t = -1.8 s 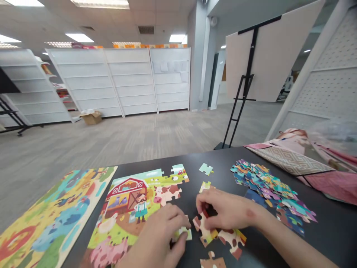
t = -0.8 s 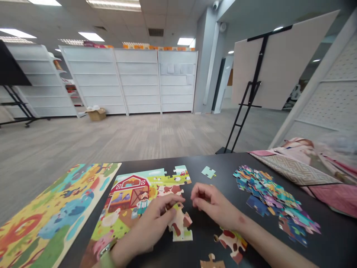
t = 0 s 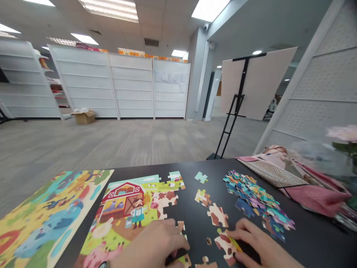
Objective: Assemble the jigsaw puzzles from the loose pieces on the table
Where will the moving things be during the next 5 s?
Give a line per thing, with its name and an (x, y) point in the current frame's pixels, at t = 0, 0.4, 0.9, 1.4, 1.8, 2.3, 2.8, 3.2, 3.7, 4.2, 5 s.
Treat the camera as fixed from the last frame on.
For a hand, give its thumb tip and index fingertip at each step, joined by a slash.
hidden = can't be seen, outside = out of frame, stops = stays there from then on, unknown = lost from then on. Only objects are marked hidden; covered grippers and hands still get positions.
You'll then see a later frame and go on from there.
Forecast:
brown and cream cow-leg puzzle piece: (180, 227) (160, 218) (159, 219) (159, 219) (159, 219) (159, 219) (160, 217) (162, 214) (161, 215) (161, 215) hidden
spotted cow-body puzzle piece: (218, 216) (217, 215) (204, 214) (160, 209) (157, 212) (167, 201) (170, 207) (179, 212) (172, 213) (172, 212) (169, 209)
left hand: (182, 267)/(188, 261) (157, 210)/(164, 212) (156, 214)/(166, 206) (151, 211)/(161, 195) (155, 209)/(155, 204) (165, 205)/(156, 201) (154, 213)/(167, 200) (162, 228)/(170, 203) (166, 226)/(170, 214) (168, 223)/(172, 213) (166, 223)/(169, 214)
right hand: (236, 251)/(225, 238) (222, 219)/(218, 207) (204, 210)/(200, 206) (167, 205)/(163, 196) (172, 207)/(163, 199) (171, 200)/(167, 190) (175, 201)/(166, 195) (179, 202)/(171, 198) (174, 203)/(168, 207) (179, 218)/(174, 211) (204, 205)/(202, 193)

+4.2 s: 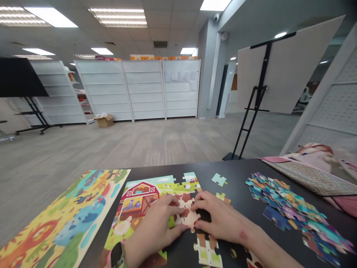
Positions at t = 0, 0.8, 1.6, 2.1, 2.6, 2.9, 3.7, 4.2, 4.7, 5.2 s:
two-post fence puzzle piece: (208, 251) (208, 251) (208, 251) (208, 251) hidden hidden (206, 251) (200, 245) (189, 241) (194, 244)
small green and brown fence puzzle piece: (223, 199) (221, 202) (199, 210) (181, 221) (178, 237) (174, 245) (177, 248) stops
left hand: (185, 228)/(189, 218) (183, 228)/(186, 219) (172, 221)/(179, 204) (176, 220)/(173, 212) (174, 208)/(169, 209) (172, 212)/(174, 211) (170, 240)/(179, 222) (167, 239)/(180, 223) (169, 241)/(181, 226) (171, 238)/(189, 239)
right hand: (198, 224)/(191, 215) (225, 211)/(221, 198) (201, 205)/(193, 199) (191, 232)/(180, 210) (192, 247)/(180, 243) (183, 264)/(174, 256) (213, 233)/(207, 228) (213, 262)/(203, 246) (205, 253)/(196, 249) outside/(204, 267)

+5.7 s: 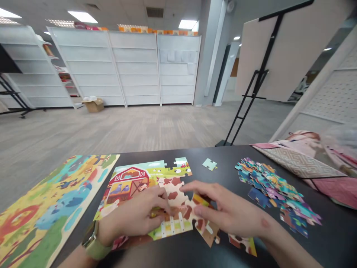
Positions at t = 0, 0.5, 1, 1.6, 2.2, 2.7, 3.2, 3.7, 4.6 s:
brown-spotted puzzle piece with yellow edge: (243, 243) (243, 243) (243, 243) (243, 243) (243, 243) (245, 241) (221, 193) stops
fence corner puzzle piece: (207, 229) (207, 229) (205, 211) (203, 210) (201, 216) (199, 221) stops
yellow cow-rump puzzle piece: (201, 200) (217, 195) hidden hidden hidden (220, 190) (212, 184) (200, 183) (192, 187)
left hand: (161, 219)/(176, 221) (161, 219)/(177, 223) (156, 220)/(178, 220) (156, 220)/(178, 221) (161, 224)/(181, 219) (181, 251)/(195, 236) (185, 235)/(190, 235) (184, 229)/(188, 231) (184, 228)/(188, 231)
right hand: (194, 209)/(182, 200) (215, 208)/(210, 199) (208, 209)/(197, 199) (201, 203)/(193, 198) (201, 216)/(202, 206) (241, 229)/(238, 216) (212, 181)/(210, 172) (200, 179)/(199, 175) (223, 174)/(215, 176)

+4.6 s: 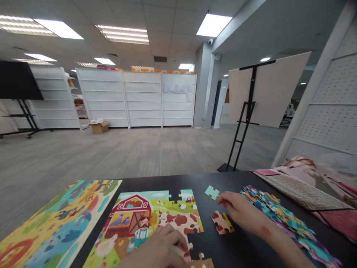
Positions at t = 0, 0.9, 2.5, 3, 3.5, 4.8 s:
farm jigsaw puzzle: (148, 232) (148, 232) (148, 232) (148, 232) (148, 232) (156, 219)
brown-spotted puzzle piece with yellow edge: (223, 222) (199, 241) (199, 237) hidden hidden hidden
light blue sky puzzle piece: (212, 193) (212, 193) (174, 192) (176, 195) (176, 195) hidden
left hand: outside (186, 263)/(196, 251) (192, 254)/(195, 247) unknown
right hand: (225, 203)/(217, 206) (202, 239)/(198, 243) (174, 194)/(173, 191) (180, 191)/(178, 185) (205, 203)/(198, 200) (145, 241)/(153, 211)

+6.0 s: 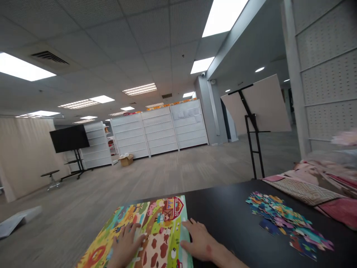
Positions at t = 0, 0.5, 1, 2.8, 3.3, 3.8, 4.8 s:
farm jigsaw puzzle: (165, 234) (165, 216) stops
red and teal puzzle piece: hidden hidden hidden hidden hidden (210, 224) (215, 229)
pile of blue ocean puzzle pieces: (283, 218) (283, 220) (269, 217) (266, 213) stops
right hand: (186, 247)/(183, 224) (275, 210)/(274, 197) (272, 233)/(257, 215) unknown

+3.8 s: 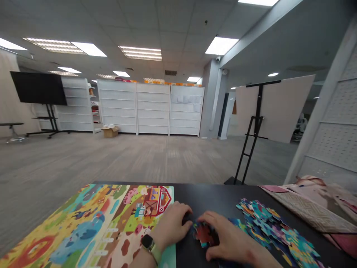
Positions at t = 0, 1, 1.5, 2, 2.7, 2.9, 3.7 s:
red and teal puzzle piece: (204, 234) (212, 244) (211, 248) (210, 249) (212, 244) stops
left hand: (192, 224)/(194, 216) (189, 234)/(194, 231) (188, 232)/(193, 229) (186, 231)/(192, 229) (202, 242)/(211, 242) (200, 240)/(209, 240) (200, 242)/(210, 239)
right hand: (210, 259)/(200, 227) (223, 258)/(216, 254) (223, 261)/(217, 257) (222, 263)/(216, 258) outside (271, 222)/(261, 210) unknown

